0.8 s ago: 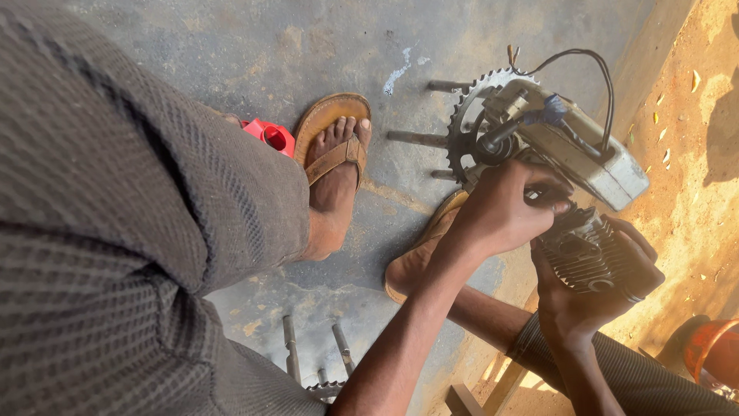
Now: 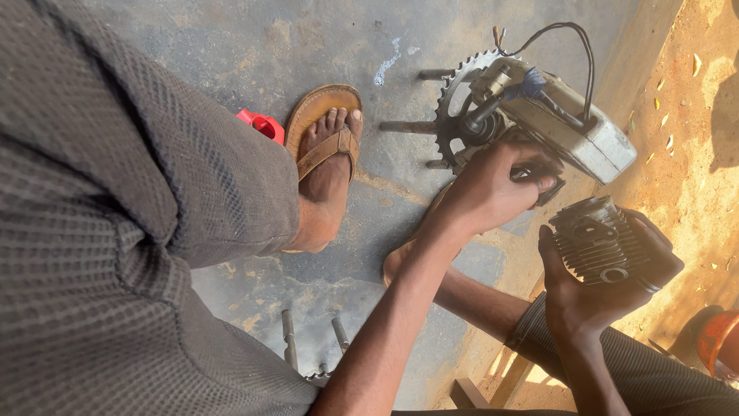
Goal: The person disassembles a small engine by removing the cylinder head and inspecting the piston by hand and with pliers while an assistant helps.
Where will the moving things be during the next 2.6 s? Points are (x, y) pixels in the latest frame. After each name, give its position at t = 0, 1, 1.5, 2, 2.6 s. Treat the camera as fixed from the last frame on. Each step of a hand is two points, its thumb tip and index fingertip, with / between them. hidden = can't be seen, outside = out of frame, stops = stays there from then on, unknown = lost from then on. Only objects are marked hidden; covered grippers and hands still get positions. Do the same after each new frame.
finned metal cylinder head: (596, 244) (527, 268) (540, 271) (566, 243) (544, 267)
right hand: (544, 233)/(630, 233) (507, 288)/(527, 243) (520, 290)/(538, 237) (532, 266)/(554, 222) (528, 291)/(534, 238)

